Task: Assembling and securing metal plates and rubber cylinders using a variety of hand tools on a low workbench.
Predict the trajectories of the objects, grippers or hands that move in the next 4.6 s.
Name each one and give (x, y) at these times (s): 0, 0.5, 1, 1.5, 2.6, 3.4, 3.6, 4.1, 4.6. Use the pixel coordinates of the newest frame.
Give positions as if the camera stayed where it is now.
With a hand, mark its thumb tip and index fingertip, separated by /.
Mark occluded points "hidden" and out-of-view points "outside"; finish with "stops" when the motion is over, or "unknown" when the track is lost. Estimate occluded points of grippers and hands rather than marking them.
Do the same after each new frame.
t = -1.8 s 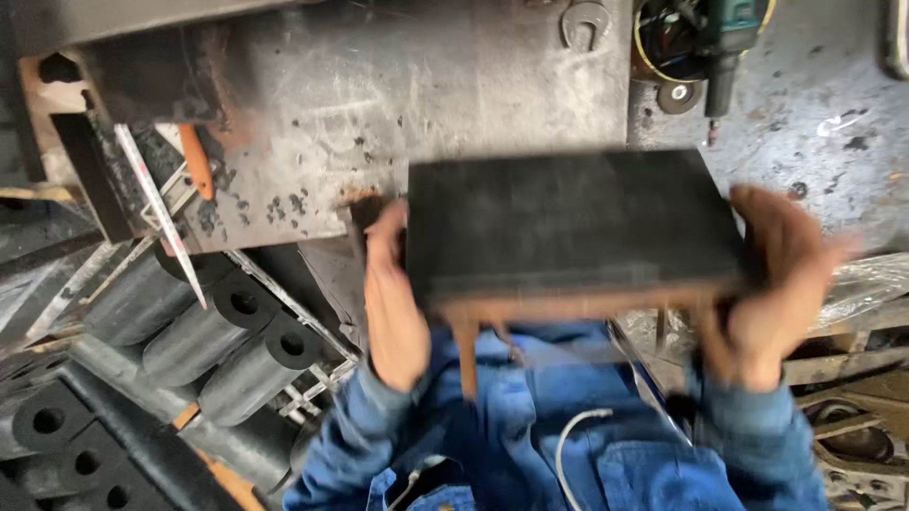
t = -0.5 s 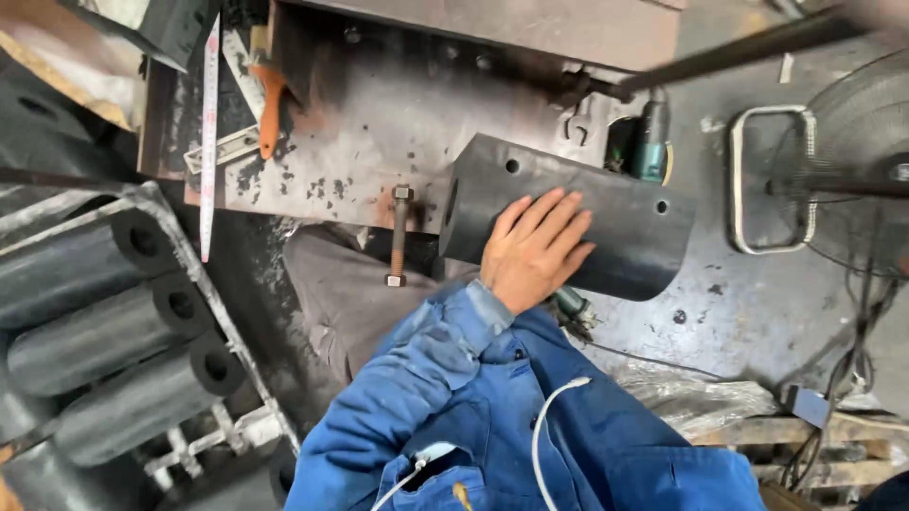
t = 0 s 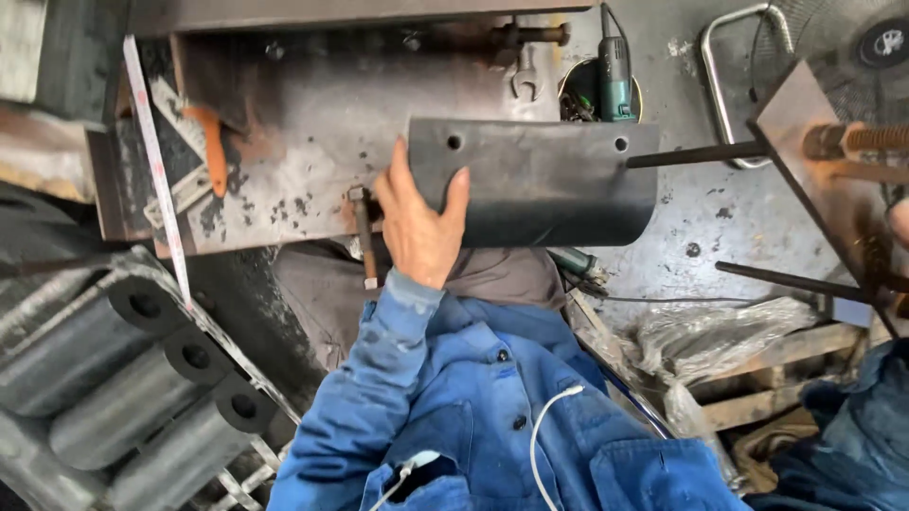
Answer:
black D-shaped rubber block with two drilled holes: (533, 182) (536, 202) (527, 200) (522, 196) (528, 198) (521, 203) (522, 214) (539, 190) (528, 193)
rusty steel plate jig with two rods and a handle: hidden (873, 273) (905, 263) (858, 253) (850, 241) (714, 156) (778, 238) (808, 344) (683, 191)
left hand: (464, 175)/(397, 138) (455, 206)/(412, 171) (440, 232)/(394, 202) (448, 234)/(391, 197) (461, 245)/(398, 202) (474, 258)/(408, 209) (469, 247)/(406, 203) (432, 217)/(413, 179) (426, 214)/(414, 177)

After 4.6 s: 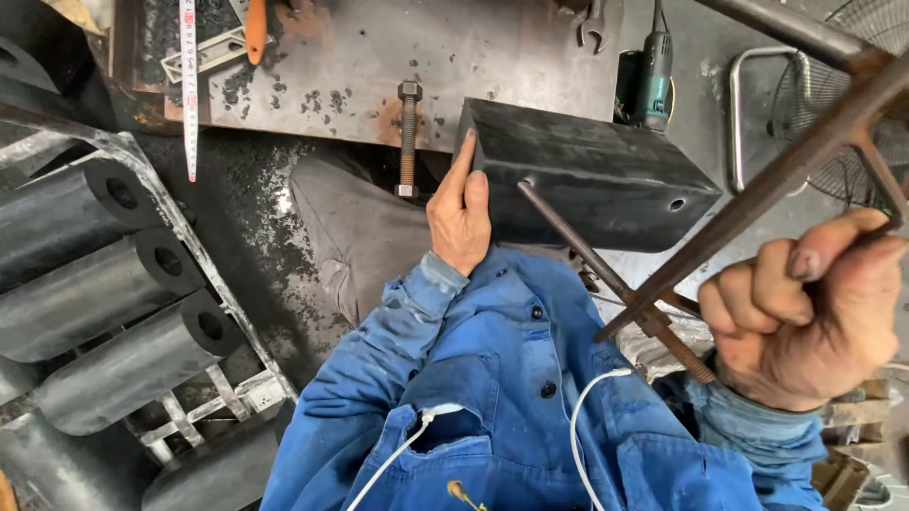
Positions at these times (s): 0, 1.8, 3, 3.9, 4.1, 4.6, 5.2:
black D-shaped rubber block with two drilled holes: (585, 173) (605, 156) (570, 134) (564, 143) (566, 139) (569, 148) (576, 145)
rusty steel plate jig with two rods and a handle: (767, 192) hidden (776, 56) (701, 58) (682, 50) (666, 66) (658, 69)
left hand: (477, 173)/(468, 134) (572, 14)/(546, 28) outside/(488, 31) outside/(485, 32) outside/(484, 32) outside/(480, 42) outside/(485, 59)

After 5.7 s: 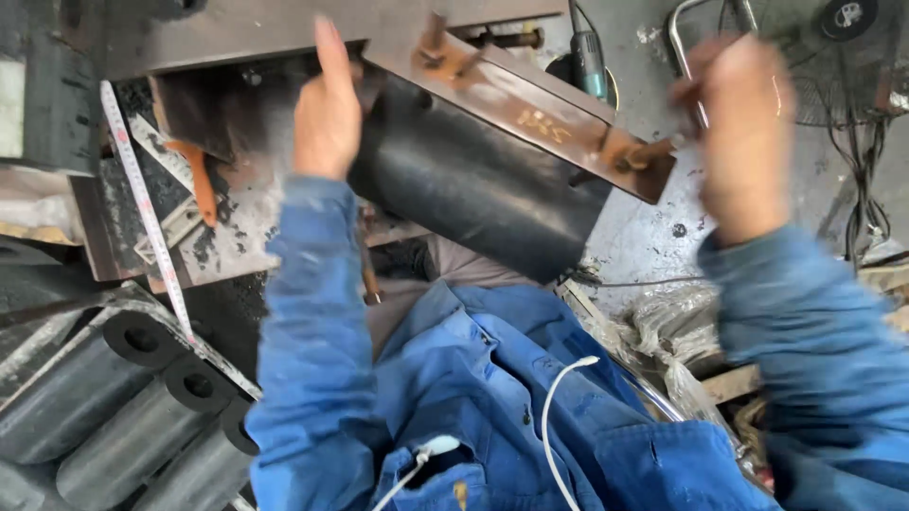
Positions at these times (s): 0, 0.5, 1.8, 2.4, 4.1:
black D-shaped rubber block with two drilled holes: (476, 177) (480, 169) (508, 180) (499, 206) (494, 166)
rusty steel plate jig with two rods and a handle: (518, 111) (532, 89) (545, 97) (513, 153) (845, 95)
left hand: (325, 35)/(356, 74) (373, 41)/(371, 45) (412, 36)/(395, 44) (394, 90)/(375, 85) (408, 166)/(359, 152)
right hand: (736, 50)/(688, 74) (707, 37)/(648, 41) (665, 23)/(617, 38) (623, 87)/(611, 72) outside/(897, 124)

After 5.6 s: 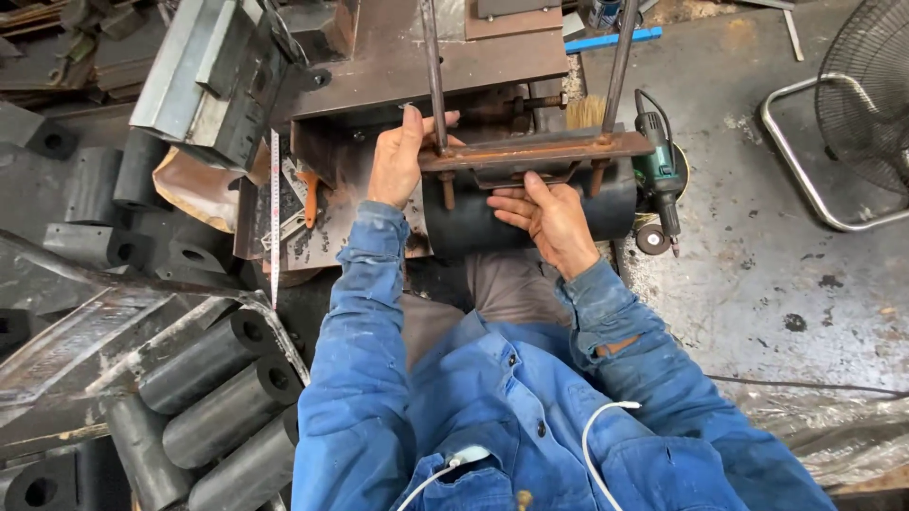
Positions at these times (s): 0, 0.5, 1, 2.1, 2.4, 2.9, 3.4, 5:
black D-shaped rubber block with two drilled holes: (525, 206) (525, 206) (525, 206) (525, 206) (525, 206) (539, 210) (545, 196) (550, 192)
rusty steel plate jig with two rods and a handle: (537, 152) (542, 158) (537, 152) (592, 172) (680, 209) (702, 224) (670, 215) (665, 197)
left hand: (410, 108)/(454, 116) (415, 117)/(456, 134) (410, 110)/(453, 133) (509, 227)/(505, 218) (411, 174)/(384, 171) (422, 196)/(399, 185) (422, 195)/(400, 182) (436, 197)/(414, 181)
right hand: (534, 173)/(509, 181) (535, 178)/(512, 182) (534, 174)/(511, 180) (620, 184)/(588, 160) (712, 205)/(697, 181) (721, 217)/(685, 220) (693, 199)/(662, 202) (697, 177)/(681, 185)

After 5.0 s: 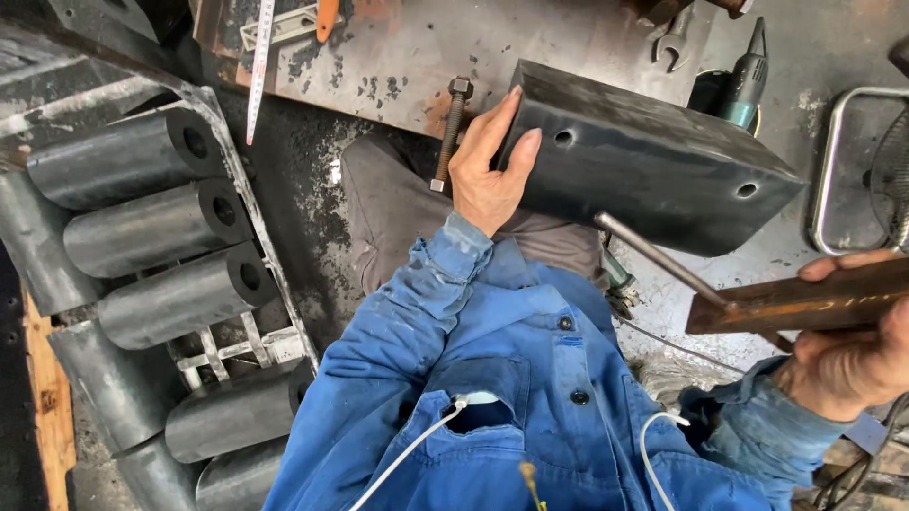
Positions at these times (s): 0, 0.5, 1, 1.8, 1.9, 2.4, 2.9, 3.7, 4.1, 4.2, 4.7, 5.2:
black D-shaped rubber block with two drilled holes: (642, 159) (643, 164) (638, 169) (633, 179) (636, 178) (636, 180) (642, 167) (631, 182) (641, 184) (633, 180) (631, 169) (633, 207)
rusty steel plate jig with two rods and a handle: (824, 298) (899, 305) outside (738, 107) (723, 96) (739, 64) (758, 50) (748, 84) (731, 87) (723, 85) (726, 98) (701, 238)
left hand: (535, 135)/(513, 91) (535, 136)/(516, 92) (543, 134)/(528, 91) (541, 106)/(524, 72) (538, 100)/(524, 71) (516, 77)/(516, 63) (595, 13)/outside (603, 48)/outside (605, 65)/(570, 15) (602, 65)/(568, 10) (602, 64)/(580, 10) (572, 195)/(563, 132)

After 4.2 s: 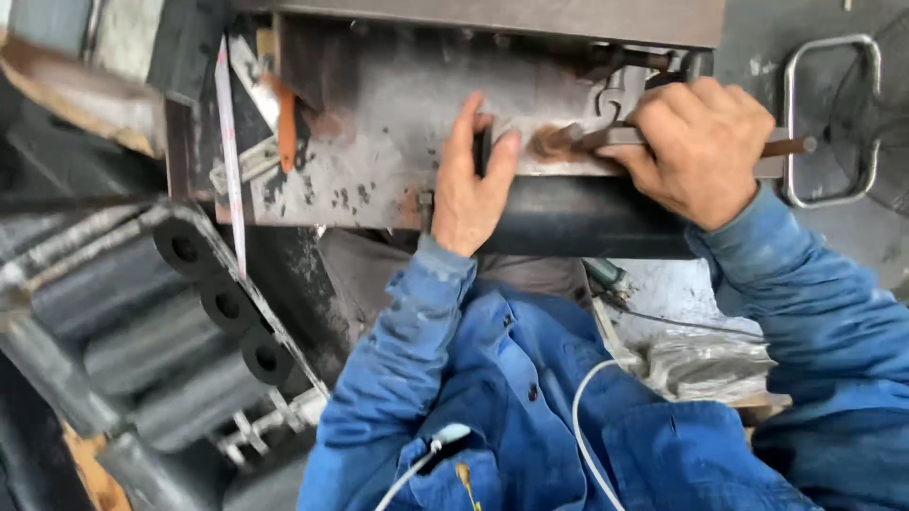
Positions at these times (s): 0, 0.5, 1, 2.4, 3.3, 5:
black D-shaped rubber block with two drilled holes: (589, 206) (594, 217) (611, 258) (604, 242) (646, 231) (640, 261)
rusty steel plate jig with two rods and a handle: (625, 149) (630, 159) (634, 292) (616, 328) (650, 281) outside
left hand: (515, 145)/(476, 99) (513, 146)/(485, 100) (508, 274)/(490, 216) (497, 308)/(462, 243) (486, 223)/(474, 189) (547, 206)/(524, 193)
right hand: (608, 149)/(654, 133) (603, 153)/(663, 143) (770, 302)/(780, 262) (794, 296)/(712, 249) (867, 248)/(795, 236) outside

